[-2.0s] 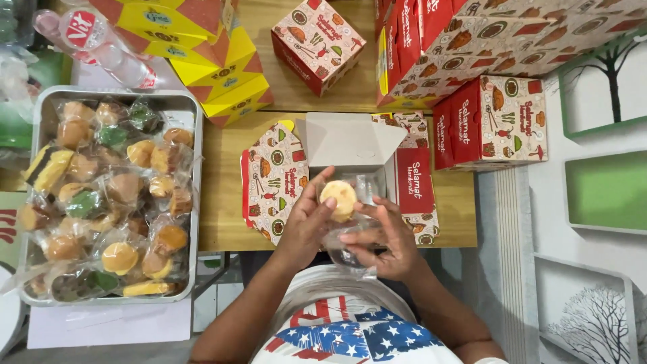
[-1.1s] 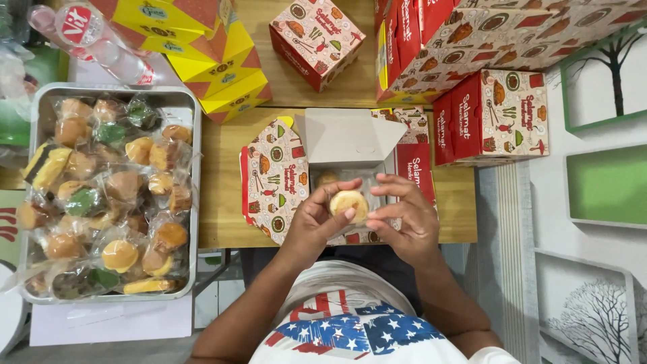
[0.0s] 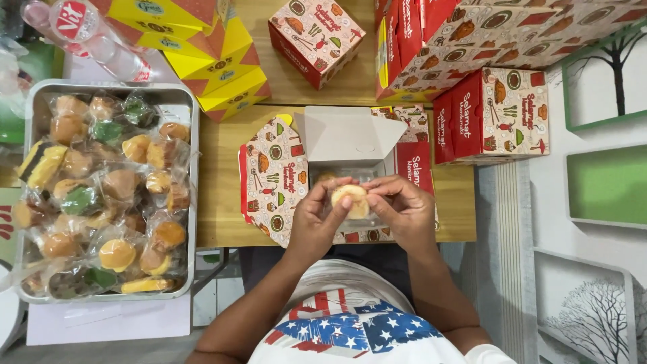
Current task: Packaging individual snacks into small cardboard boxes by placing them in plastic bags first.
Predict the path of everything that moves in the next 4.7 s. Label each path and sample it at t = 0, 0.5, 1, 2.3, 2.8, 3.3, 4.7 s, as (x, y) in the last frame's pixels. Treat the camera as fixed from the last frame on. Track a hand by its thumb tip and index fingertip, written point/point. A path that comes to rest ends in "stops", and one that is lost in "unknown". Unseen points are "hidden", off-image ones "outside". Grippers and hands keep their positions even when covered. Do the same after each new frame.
pale round pastry in clear plastic bag: (350, 200) (341, 211) (329, 201) (329, 178) (326, 183) stops
golden-brown pastry in clear plastic bag: hidden hidden hidden hidden (97, 206) (280, 184) (337, 181)
left hand: (352, 201)/(351, 178) (334, 186)/(345, 193) (309, 176)/(308, 158) (191, 166)/(160, 152) (72, 210)/(30, 204) (242, 161)/(243, 152) (319, 174)/(321, 175)
right hand: (367, 197)/(370, 193) (356, 212)/(356, 198) (345, 209)/(342, 203) (348, 191)/(348, 188) (226, 168)/(212, 142) (275, 199)/(267, 164) (352, 158)/(349, 160)

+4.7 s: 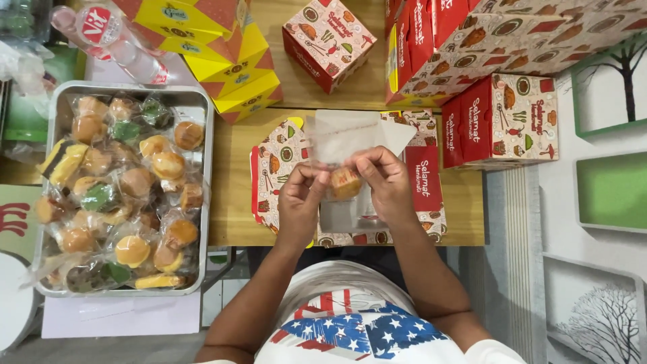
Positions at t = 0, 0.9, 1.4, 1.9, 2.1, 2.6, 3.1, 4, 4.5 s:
golden-brown pastry in clear plastic bag: (345, 182) (322, 204) (316, 199) (338, 184) (347, 174) (343, 211) (335, 215) (343, 204) (343, 204)
left hand: (328, 174)/(329, 176) (294, 169)/(303, 178) (290, 169)/(299, 180) (299, 163)/(308, 153) (304, 170)/(333, 161) (295, 170)/(301, 149) (295, 170)/(301, 150) (328, 190)/(300, 145) (310, 187)/(307, 148)
right hand: (359, 160)/(356, 161) (341, 186)/(339, 177) (352, 198)/(338, 185) (350, 181)/(356, 147) (356, 177)/(366, 141) (347, 207)/(335, 182) (329, 215)/(338, 208) (396, 180)/(422, 147) (400, 182)/(396, 153)

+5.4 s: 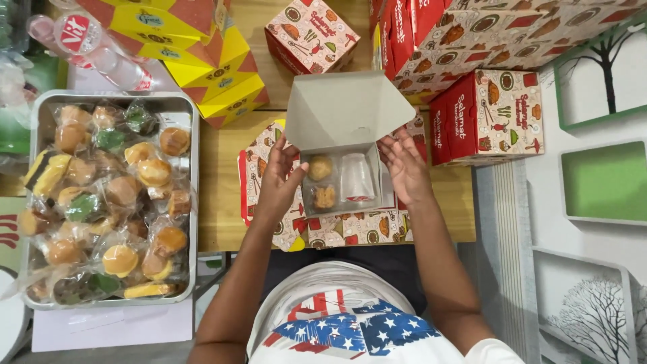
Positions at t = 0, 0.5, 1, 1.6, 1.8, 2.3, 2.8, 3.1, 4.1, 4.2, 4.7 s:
red and cream patterned snack box: (343, 172) (345, 181) (341, 180) (345, 179) (343, 181) (341, 184) (340, 179) (340, 178) (336, 180) (335, 182) (371, 181)
left hand: (305, 167)/(284, 132) (295, 190)/(305, 168) (285, 197)/(303, 161) (305, 201)/(311, 171) (304, 212)/(310, 174) (330, 238)/(315, 181) (322, 217)/(321, 196) (322, 215)/(322, 195) (307, 208)/(295, 179) (303, 207)/(292, 178) (302, 189)/(302, 171)
right hand: (399, 145)/(398, 130) (391, 178)/(387, 166) (393, 187)/(379, 164) (369, 195)/(374, 163) (368, 198)/(374, 165) (364, 213)/(374, 172) (372, 210)/(373, 190) (369, 207)/(378, 201) (367, 181)/(375, 161) (375, 184)/(375, 171) (409, 200)/(392, 179)

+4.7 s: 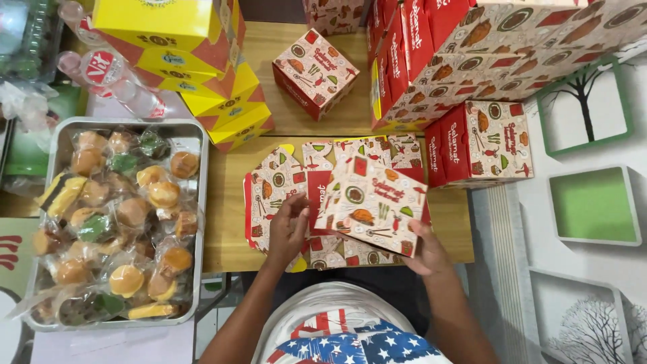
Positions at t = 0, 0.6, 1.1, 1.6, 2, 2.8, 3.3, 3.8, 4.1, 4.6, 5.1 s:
red and cream patterned snack box: (372, 204) (533, 161) (525, 159) (520, 127) stops
red and cream patterned snack box: (315, 73) (315, 73) (315, 73) (315, 73) (315, 73) (312, 71) (315, 103) (349, 201) (350, 202) (350, 203) (355, 197)
left hand: (306, 212)/(306, 194) (319, 217)/(320, 211) (317, 217)/(321, 213) (316, 217)/(320, 213) (316, 218)/(320, 214) (304, 211)/(306, 205) (304, 212)/(274, 191) (327, 239)/(315, 194) (328, 233)/(314, 194) (330, 234)/(313, 196) (330, 235)/(319, 200)
right hand: (409, 222)/(392, 202) (556, 206)/(533, 181) (484, 208)/(549, 209) (486, 176)/(543, 177) (468, 192)/(512, 194) (295, 94)/(326, 43) (318, 147)/(329, 83) (368, 248)/(340, 188) (348, 243)/(341, 191) (357, 231)/(346, 206) (385, 145)/(387, 126)

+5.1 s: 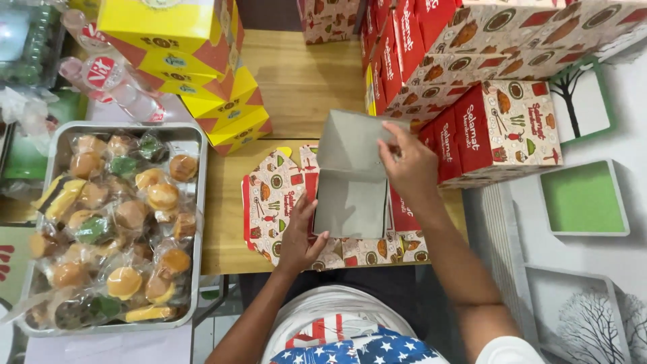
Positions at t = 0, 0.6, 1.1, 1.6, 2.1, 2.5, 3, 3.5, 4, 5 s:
left hand: (328, 235)/(317, 200) (321, 236)/(316, 204) (317, 232)/(311, 199) (299, 221)/(293, 191) (315, 224)/(316, 201) (315, 225)/(316, 202) (301, 225)/(296, 192) (300, 220)/(297, 191) (157, 114)/(113, 108) (158, 77)/(147, 76)
right hand: (380, 144)/(381, 125) (364, 189)/(359, 180) (387, 192)/(384, 190) (383, 194)/(382, 191) (382, 195)/(381, 189) (381, 194)/(381, 190) (377, 199)/(379, 194) (388, 186)/(384, 182) stops

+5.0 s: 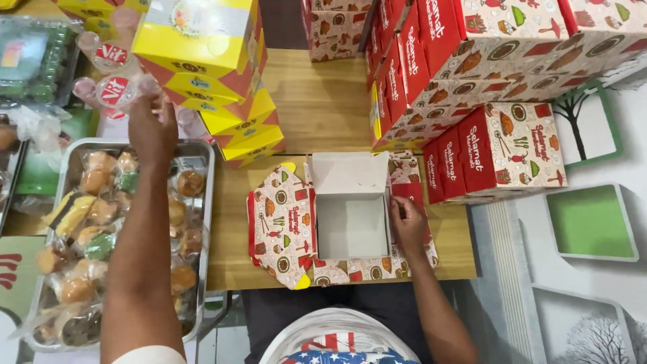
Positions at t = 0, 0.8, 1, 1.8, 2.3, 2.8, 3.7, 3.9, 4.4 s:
clear Vit water cup with red label: (119, 94) (116, 105) (108, 97) (87, 100) (256, 281) (364, 285) (335, 228) (333, 225) (331, 221)
left hand: (168, 98)/(158, 97) (177, 124)/(136, 101) (147, 86)/(132, 98) (79, 97)/(58, 83) (228, 253)/(247, 234) (347, 250)/(350, 228) (317, 241)/(314, 211) (316, 240)/(311, 208) (323, 222)/(307, 189)
right hand: (394, 204)/(392, 198) (393, 205)/(390, 200) (393, 205)/(389, 200) (391, 204)/(388, 201) (410, 211)/(406, 206) (360, 323)/(352, 261) (342, 245)/(329, 216) (341, 244)/(330, 217) (370, 227)/(392, 194)

